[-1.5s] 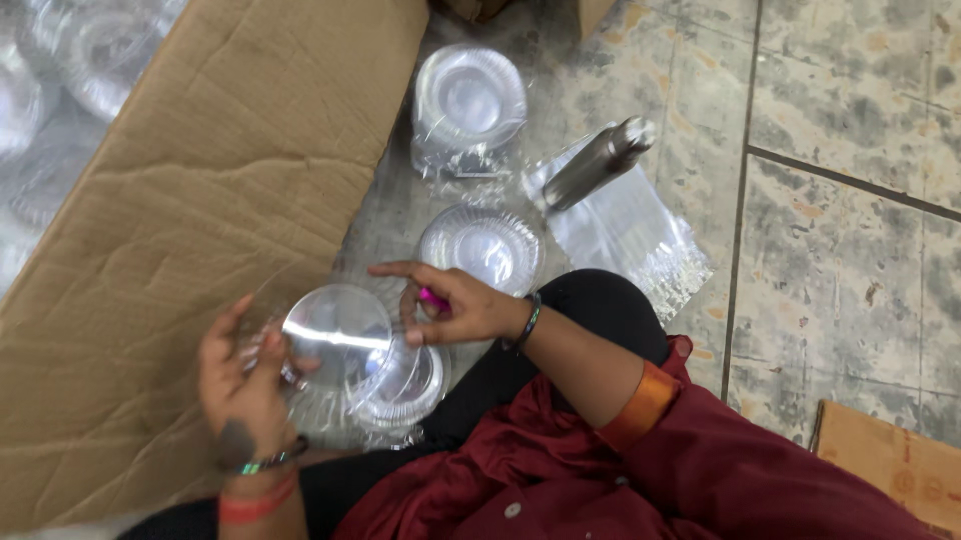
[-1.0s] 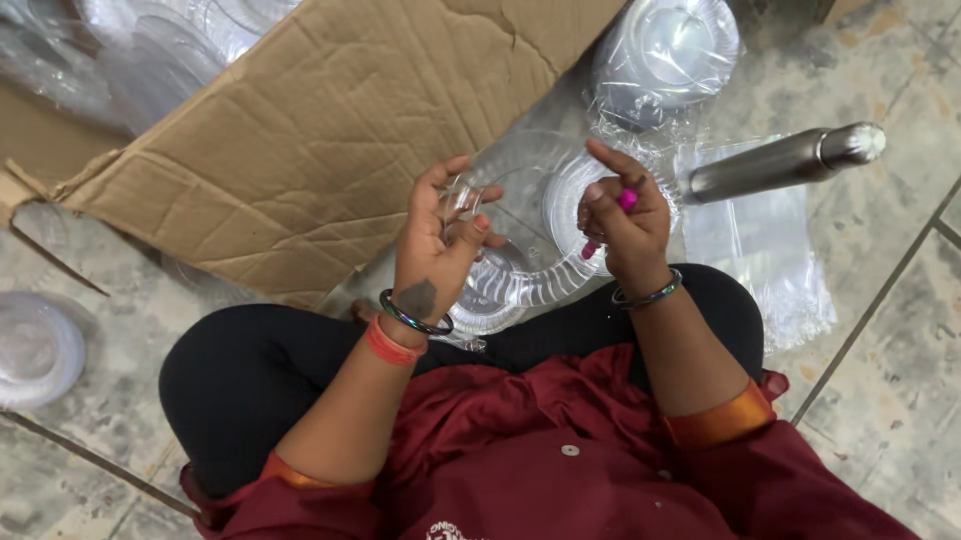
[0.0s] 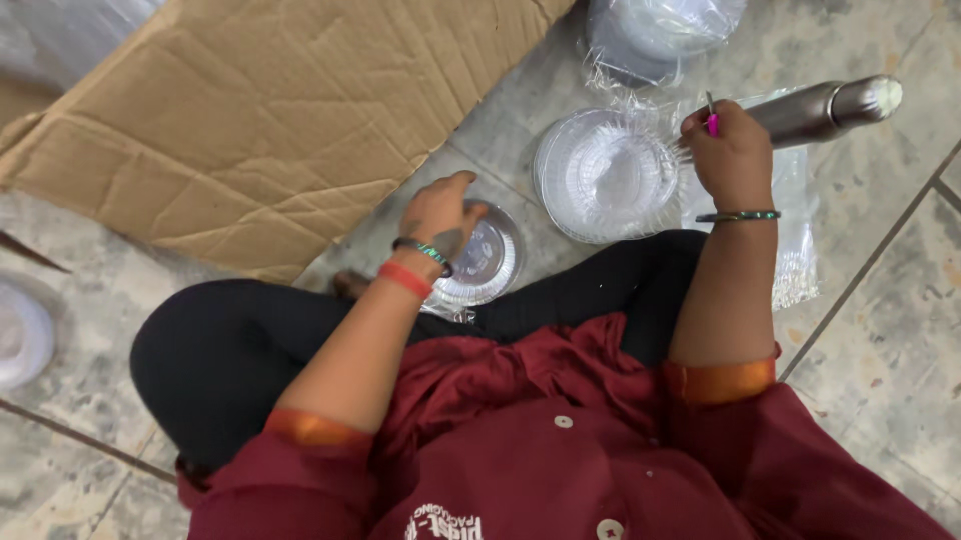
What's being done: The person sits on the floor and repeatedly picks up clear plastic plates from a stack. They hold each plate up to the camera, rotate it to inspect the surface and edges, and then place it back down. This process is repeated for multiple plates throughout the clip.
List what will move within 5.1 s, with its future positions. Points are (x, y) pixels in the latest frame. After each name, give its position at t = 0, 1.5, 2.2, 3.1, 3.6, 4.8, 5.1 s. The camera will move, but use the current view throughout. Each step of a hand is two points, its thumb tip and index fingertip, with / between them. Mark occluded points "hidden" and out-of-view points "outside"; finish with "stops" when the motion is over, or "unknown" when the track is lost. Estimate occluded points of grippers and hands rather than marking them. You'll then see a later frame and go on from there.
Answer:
pink-handled knife: (712, 123) (639, 188) (644, 173) (639, 189) (648, 209) (610, 199) (646, 177)
clear plastic plate: (471, 252) (553, 150) (536, 195) (536, 269) (544, 270) (509, 253) (534, 190)
left hand: (483, 207)/(471, 174) (475, 181)/(454, 141) (496, 184)/(462, 124) (495, 214)/(502, 167) (513, 216)/(520, 171) (473, 183)/(480, 159) (482, 186)/(445, 125)
right hand: (690, 119)/(696, 122) (620, 154)/(646, 101) (604, 147)/(605, 115) (720, 184)/(634, 162) (608, 213)/(597, 186) (573, 207)/(559, 169) (612, 152)/(618, 119)

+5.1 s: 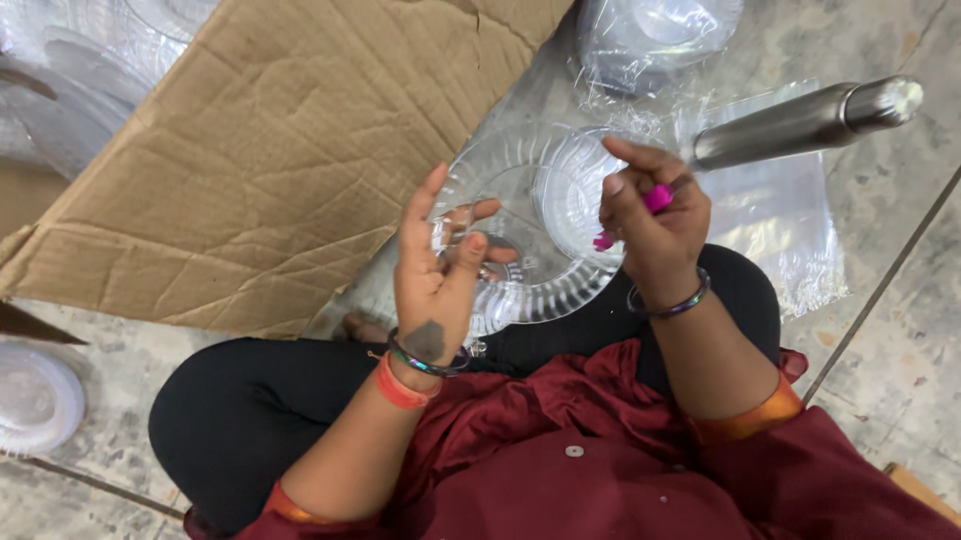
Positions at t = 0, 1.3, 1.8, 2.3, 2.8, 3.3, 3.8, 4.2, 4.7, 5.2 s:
pink-handled knife: (649, 204) (571, 209) (563, 226) (606, 211) (570, 198) (543, 188) (642, 139) (635, 130) (614, 143) (599, 184)
clear plastic plate: (533, 225) (480, 239) (461, 212) (464, 215) (452, 256) (443, 196) (599, 195) stops
clear plastic plate: (477, 283) (477, 283) (477, 283) (477, 283) (477, 283) (477, 283) (477, 283) (484, 287) (492, 287) (514, 273)
left hand: (478, 231)/(437, 170) (424, 214)/(399, 159) (401, 208)/(361, 157) (406, 203)/(365, 143) (398, 220)/(374, 167) (392, 192)/(360, 149) (467, 251)/(445, 216) (456, 221)/(454, 219) (493, 253)/(471, 213) (469, 209)/(471, 190)
right hand: (610, 182)/(614, 146) (563, 307)/(574, 213) (541, 258)/(562, 219) (591, 287)/(588, 210) (534, 328)/(545, 223) (522, 198)/(512, 174) (635, 140)/(643, 133) (613, 144)/(635, 121) (591, 156)/(609, 127) (571, 199)/(590, 197)

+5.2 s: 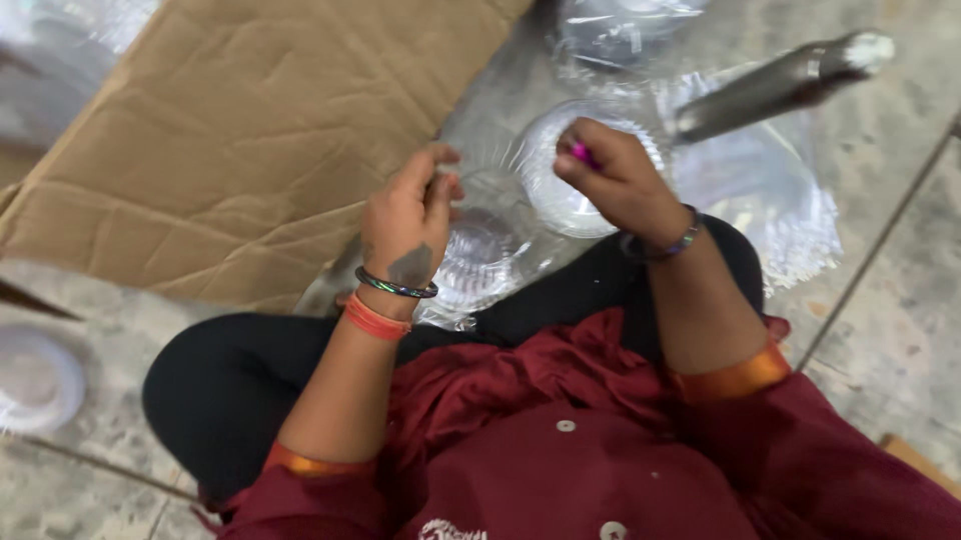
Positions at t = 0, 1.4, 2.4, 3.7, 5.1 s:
pink-handled knife: (580, 153) (636, 177) (641, 160) (678, 112) (577, 204)
clear plastic plate: (483, 228) (540, 231) (554, 203) (607, 168) (591, 164)
clear plastic plate: hidden hidden hidden (472, 259) (493, 278)
left hand: (450, 179)/(452, 162) (498, 206)/(502, 150) (549, 227)/(486, 136) (480, 225)/(473, 209) (459, 208)/(480, 174)
right hand: (552, 169)/(571, 167) (588, 179)/(583, 152) (598, 144)/(596, 120) (660, 107)/(667, 98) (613, 318)/(566, 215)

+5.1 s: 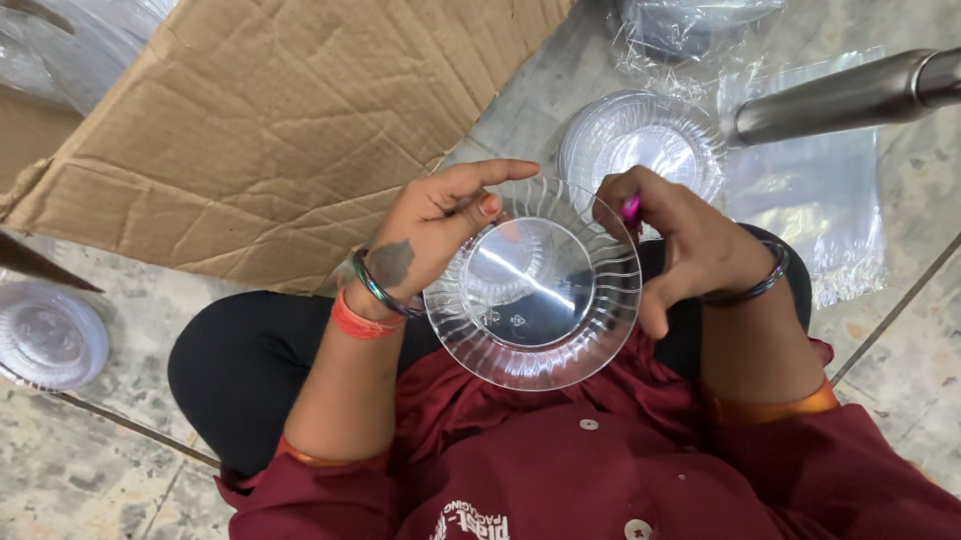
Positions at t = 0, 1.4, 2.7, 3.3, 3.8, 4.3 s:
pink-handled knife: (631, 212) (651, 164) (628, 188) (596, 185) (742, 104) (684, 115)
clear plastic plate: (532, 282) (553, 165) (513, 190) (484, 157) (644, 154) (634, 168)
left hand: (502, 204)/(526, 169) (507, 136)/(481, 85) (450, 142)/(434, 86) (418, 131)/(393, 88) (513, 185)/(502, 166) (524, 206)/(518, 199)
right hand: (659, 337)/(616, 221) (616, 172)/(626, 161) (603, 283)/(615, 174) (571, 199)/(599, 177) (712, 106)/(732, 111) (640, 129)/(677, 67)

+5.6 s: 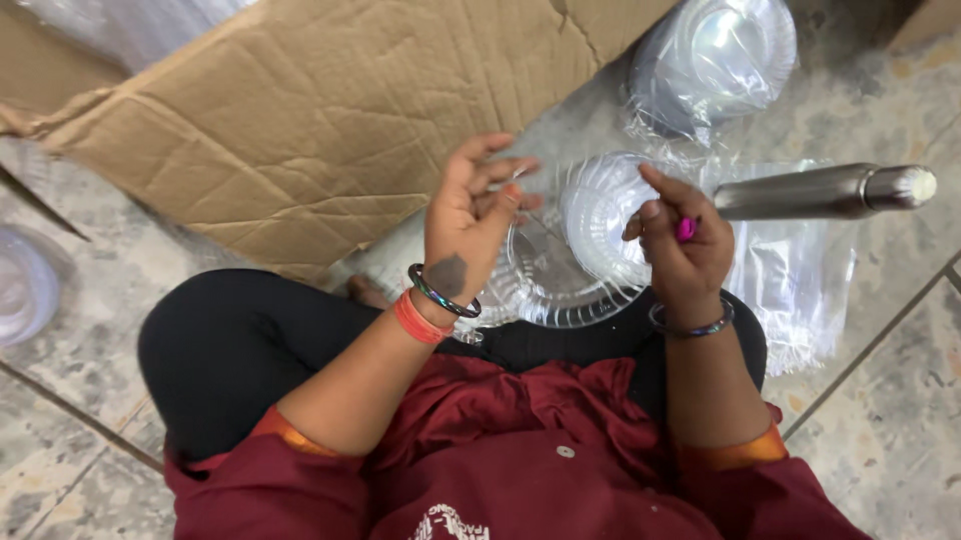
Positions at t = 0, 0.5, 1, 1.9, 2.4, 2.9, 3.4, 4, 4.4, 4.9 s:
pink-handled knife: (683, 229) (649, 240) (720, 237) (740, 180) (653, 224) (652, 192) (664, 228) (651, 237) (621, 237) (595, 221)
clear plastic plate: (571, 240) (542, 206) (607, 214) (638, 218) stops
clear plastic plate: hidden (487, 278) (487, 278) (487, 278) (488, 275) (564, 239) (561, 242) (556, 247) (528, 236) (512, 227)
left hand: (516, 186)/(503, 137) (473, 156)/(470, 125) (528, 207)/(510, 175) (509, 253)/(502, 208) (515, 250)/(510, 233) (521, 193)/(519, 147) (515, 187)/(518, 141) (510, 188)/(516, 147) (464, 190)/(459, 148) (449, 184)/(446, 145)
right hand: (646, 205)/(649, 169) (610, 227)/(633, 164) (692, 194)/(711, 197) (716, 173)/(736, 166) (635, 231)/(645, 219) (653, 197)/(637, 168) (659, 325)/(650, 232) (631, 338)/(644, 241) (592, 302)/(615, 237) (579, 266)/(591, 224)

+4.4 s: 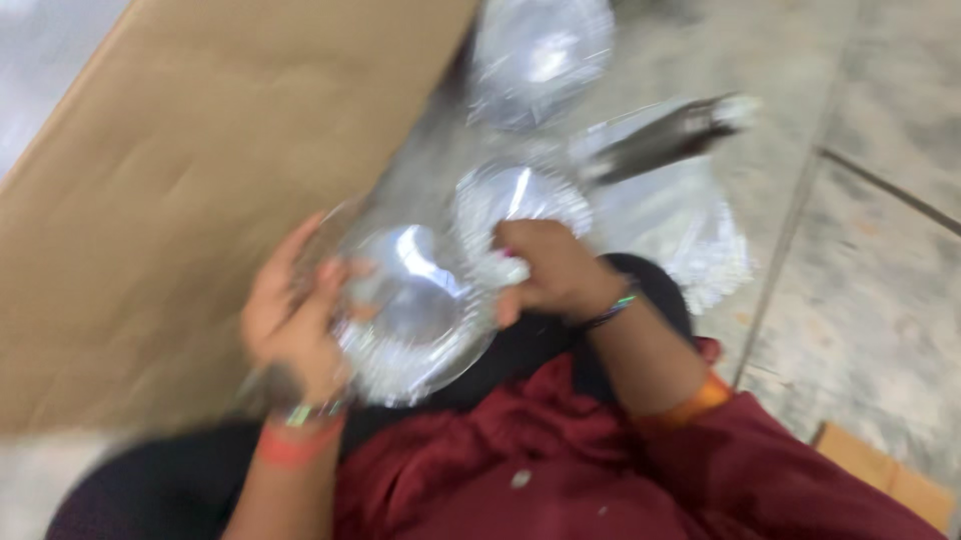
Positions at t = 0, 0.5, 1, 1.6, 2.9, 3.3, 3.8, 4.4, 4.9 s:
pink-handled knife: (508, 251) (479, 245) (467, 251) (476, 238) (589, 169) (570, 179) (499, 232) (580, 223) (597, 222)
clear plastic plate: (408, 294) (398, 284) (381, 285) (385, 274) (518, 200) (512, 198) (517, 216) stops
clear plastic plate: hidden hidden hidden hidden (410, 305) (411, 307) (409, 284) (478, 243) (485, 223)
left hand: (332, 273)/(314, 232) (328, 262)/(311, 224) (307, 263)/(287, 220) (310, 258)/(285, 222) (416, 271)/(392, 237) (410, 280)/(396, 260) (335, 276)/(321, 232) (405, 287)/(372, 233) (409, 292)/(394, 247)
right hand: (502, 325)/(505, 250) (477, 296)/(481, 245) (478, 342)/(467, 249) (477, 317)/(471, 233) (571, 169)/(574, 168) (564, 195)/(579, 179) (462, 226)/(446, 209) (545, 193)/(541, 168) (565, 185)/(563, 160)

